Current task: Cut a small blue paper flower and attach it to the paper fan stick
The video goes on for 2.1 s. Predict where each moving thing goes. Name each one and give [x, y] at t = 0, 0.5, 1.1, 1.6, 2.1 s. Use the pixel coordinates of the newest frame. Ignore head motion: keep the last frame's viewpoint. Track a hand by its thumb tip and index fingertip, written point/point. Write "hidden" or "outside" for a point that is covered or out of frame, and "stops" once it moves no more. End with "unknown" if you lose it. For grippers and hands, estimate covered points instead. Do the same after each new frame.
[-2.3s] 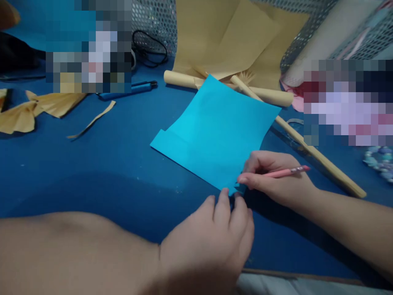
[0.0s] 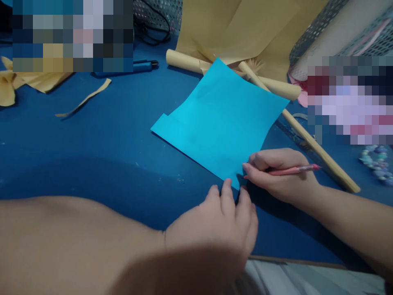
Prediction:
pink pen: [284, 172] [279, 171] [278, 172] [274, 173] [286, 159]
right hand: [241, 167]/[271, 180] [237, 168]/[265, 182] [237, 169]/[263, 184] [232, 172]/[255, 184] [244, 154]/[262, 165]

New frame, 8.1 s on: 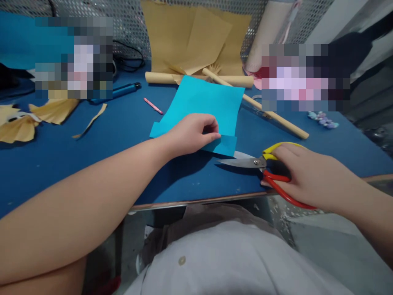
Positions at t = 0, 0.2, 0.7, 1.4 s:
right hand: [264, 176]/[272, 162] [259, 174]/[268, 161] [255, 176]/[266, 163] [257, 178]/[274, 172]

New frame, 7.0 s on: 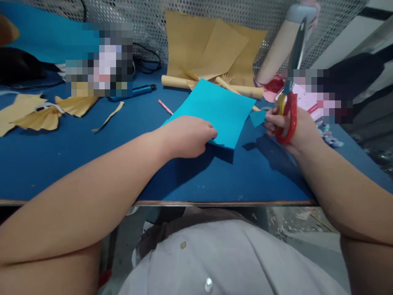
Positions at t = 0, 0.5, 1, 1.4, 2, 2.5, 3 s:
blue paper sheet: [212, 113] [196, 96] [181, 80] [169, 67] stops
red and yellow scissors: [289, 86] [348, 83] [301, 90] [274, 98] [257, 129] [252, 141] [252, 139]
small blue paper piece: [257, 119] [303, 92] [262, 121] [241, 130] [217, 101] [219, 107] [223, 113]
right hand: [264, 119]/[276, 110] [303, 105]/[318, 105] [270, 123]/[282, 118] [247, 128]/[259, 126] [257, 140]/[254, 148] [253, 154]/[253, 158] [257, 154]/[252, 158]

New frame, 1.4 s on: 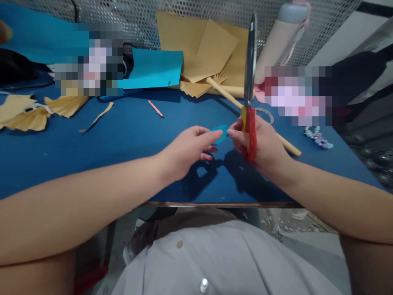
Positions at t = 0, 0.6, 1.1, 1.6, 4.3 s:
red and yellow scissors: [248, 102] [235, 133] [230, 144] [229, 143] [243, 160]
small blue paper piece: [219, 134] [193, 105] [194, 111] [198, 117] [197, 115]
left hand: [224, 125]/[214, 134] [199, 109]/[191, 116] [200, 113]/[194, 120] [203, 117]/[194, 126] [207, 119]/[198, 127]
right hand: [223, 132]/[237, 129] [232, 144]/[235, 151] [226, 158]/[233, 160] [229, 158]/[232, 161] [246, 179]/[242, 178]

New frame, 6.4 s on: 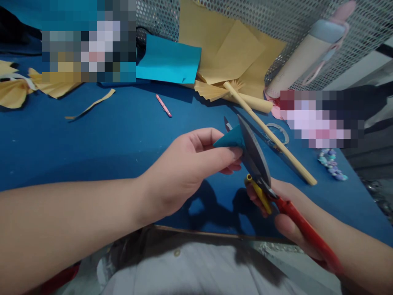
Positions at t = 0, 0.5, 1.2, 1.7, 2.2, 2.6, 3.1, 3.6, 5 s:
small blue paper piece: [232, 138] [231, 138] [230, 138] [226, 121] [231, 128] [232, 132] [232, 130] [234, 131] [241, 134]
left hand: [249, 150]/[241, 152] [247, 151]/[241, 155] [246, 148]/[240, 153] [229, 131]/[220, 132] [232, 134]/[218, 141] [240, 143]/[230, 146] [240, 139]/[229, 135] [233, 136]/[223, 134] [235, 136]/[225, 135]

